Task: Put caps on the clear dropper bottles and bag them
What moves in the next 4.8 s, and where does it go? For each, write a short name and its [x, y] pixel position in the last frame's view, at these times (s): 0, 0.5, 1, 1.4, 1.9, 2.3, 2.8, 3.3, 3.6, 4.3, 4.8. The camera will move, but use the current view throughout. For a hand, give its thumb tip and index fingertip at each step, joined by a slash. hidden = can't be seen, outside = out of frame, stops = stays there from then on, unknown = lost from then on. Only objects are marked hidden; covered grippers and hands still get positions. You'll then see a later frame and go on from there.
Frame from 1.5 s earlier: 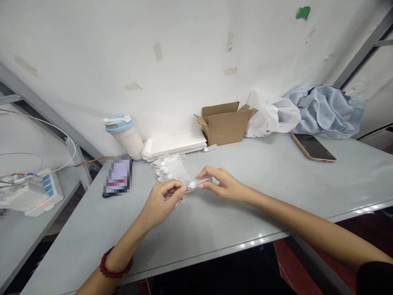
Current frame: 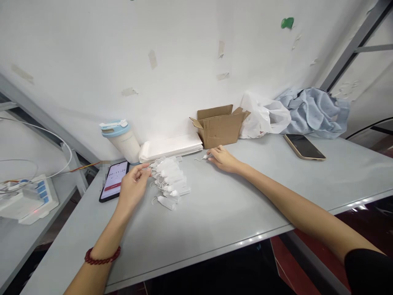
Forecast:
clear dropper bottle with white cap: [209, 157] [205, 163] [196, 179] [195, 182] [193, 186] [193, 185] [193, 186] [192, 189] [192, 192] [191, 187] [190, 186]
left hand: [152, 168]/[151, 166] [151, 169]/[151, 166] [172, 180]/[175, 185] [174, 183]/[178, 186] [179, 187]/[184, 190] [179, 187]/[184, 190] [179, 186]/[184, 189] [183, 192]/[187, 200] [185, 195]/[185, 207] [184, 190]/[187, 196] [183, 191]/[185, 195]
right hand: [210, 159]/[207, 156] [205, 167]/[203, 164] [196, 185]/[194, 180] [195, 189]/[192, 183] [194, 192]/[191, 186] [194, 192]/[190, 185] [194, 191]/[191, 186] [195, 192]/[191, 192] [196, 194]/[193, 195] [196, 186]/[193, 187] [197, 184]/[192, 185]

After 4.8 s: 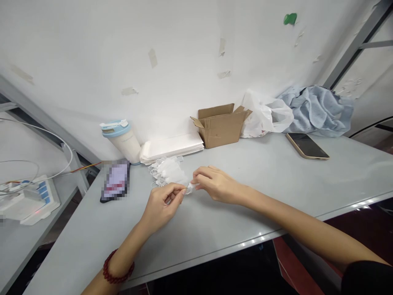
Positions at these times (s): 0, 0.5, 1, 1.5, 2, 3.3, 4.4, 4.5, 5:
clear dropper bottle with white cap: [192, 186] [193, 186] [194, 186] [188, 179] [167, 165] stops
white bubble mailer: [172, 145] [172, 145] [172, 145] [172, 145] [172, 145] [171, 145] [182, 161] [182, 159] [221, 182]
left hand: [184, 191]/[187, 195] [184, 192]/[185, 191] [183, 192]/[185, 196] [174, 185]/[174, 186] [158, 171]/[156, 173] [149, 174]/[151, 172] [138, 162]/[148, 167] [147, 168]/[148, 170] [195, 194]/[194, 215]
right hand: [198, 184]/[194, 185] [197, 187]/[194, 186] [198, 185]/[195, 187] [198, 186]/[193, 178] [200, 181]/[195, 175] [196, 148]/[193, 148] [220, 169]/[212, 174] [223, 167]/[215, 172] [207, 208]/[193, 174]

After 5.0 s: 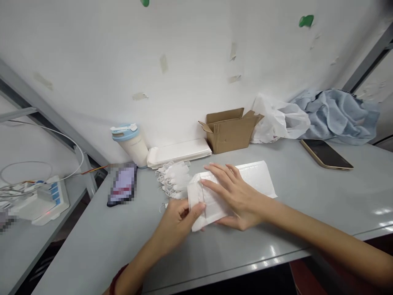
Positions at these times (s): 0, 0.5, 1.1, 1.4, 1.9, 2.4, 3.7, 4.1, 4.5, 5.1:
clear dropper bottle with white cap: hidden hidden hidden hidden hidden hidden [169, 169] [195, 195] [190, 192] hidden
clear dropper bottle with white cap: [175, 168] [175, 168] [175, 168] [176, 169] [208, 191] hidden hidden hidden hidden hidden
white bubble mailer: [232, 192] [240, 178] [246, 178] [244, 179] [241, 182] [244, 177] [242, 179] [241, 181] [240, 183] [241, 187]
left hand: [204, 203]/[202, 226] [176, 182]/[179, 186] [168, 178]/[168, 183] [163, 176]/[164, 179] [198, 198]/[204, 191] [160, 181]/[159, 178] [153, 172]/[154, 172] [182, 189]/[184, 192] [176, 188]/[180, 190] [205, 211]/[214, 207]
right hand: [217, 218]/[202, 182] [221, 189]/[211, 172] [226, 184]/[213, 168] [224, 186]/[212, 169] [223, 192]/[210, 174] [227, 182]/[215, 166] [223, 188]/[211, 173] [223, 192]/[210, 176] [222, 194]/[208, 177] [219, 205]/[204, 187]

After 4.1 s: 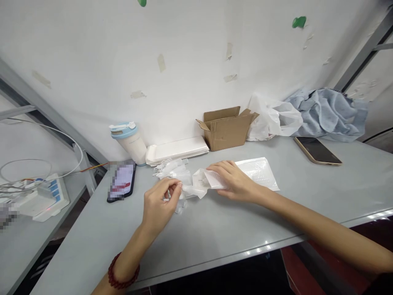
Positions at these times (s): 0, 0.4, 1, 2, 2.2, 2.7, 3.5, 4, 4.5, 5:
white bubble mailer: [236, 177] [235, 178] [235, 181] [235, 182] [234, 183] [232, 181] [232, 179] [229, 181] stops
left hand: [179, 185]/[181, 188] [174, 184]/[177, 186] [201, 205]/[209, 201] [199, 206]/[209, 201] [198, 205]/[206, 200] [195, 200]/[204, 194] [192, 201]/[198, 201] [193, 200]/[202, 204] [193, 198]/[198, 194] [198, 200]/[207, 196]
right hand: [219, 187]/[206, 172] [218, 190]/[204, 174] [214, 200]/[200, 183] [212, 210]/[198, 188] [214, 201]/[201, 175] [216, 190]/[204, 171] [215, 190]/[205, 174] [215, 183]/[205, 174] [213, 190]/[205, 184] [217, 195]/[207, 188]

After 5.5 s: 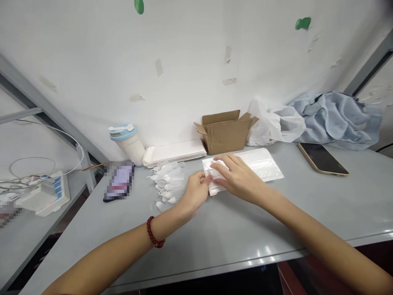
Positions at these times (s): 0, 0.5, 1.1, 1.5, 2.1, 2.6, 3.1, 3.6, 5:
white bubble mailer: [243, 170] [230, 164] [232, 161] stops
white bubble mailer: [175, 152] [175, 152] [175, 152] [175, 152] [175, 151] [174, 149] [201, 166] [204, 169] [226, 180]
right hand: [216, 176]/[213, 168] [219, 178]/[217, 179] [223, 175]/[217, 175] [230, 170]/[218, 167] [230, 171]/[217, 166] [213, 176]/[205, 165] [222, 170]/[216, 173] [215, 180]/[208, 175] [214, 184]/[206, 173]

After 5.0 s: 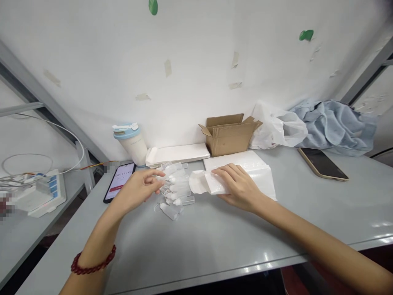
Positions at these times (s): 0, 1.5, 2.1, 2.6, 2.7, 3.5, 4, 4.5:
clear dropper bottle with white cap: [173, 169] [199, 187] hidden hidden hidden hidden hidden hidden
clear dropper bottle with white cap: hidden hidden [168, 169] [168, 169] [167, 170] [196, 185] hidden hidden
left hand: [167, 180]/[167, 178] [198, 193]/[203, 194] [153, 170]/[156, 164] [153, 172]/[156, 173] [153, 170]/[156, 170] [186, 186]/[191, 185] [187, 185]/[194, 183] [161, 171]/[167, 169]
right hand: [219, 187]/[212, 174] [216, 196]/[208, 179] [219, 188]/[212, 174] [219, 187]/[213, 173] [219, 187]/[212, 173] [217, 192]/[209, 177] [217, 193]/[208, 178] [219, 188]/[212, 175]

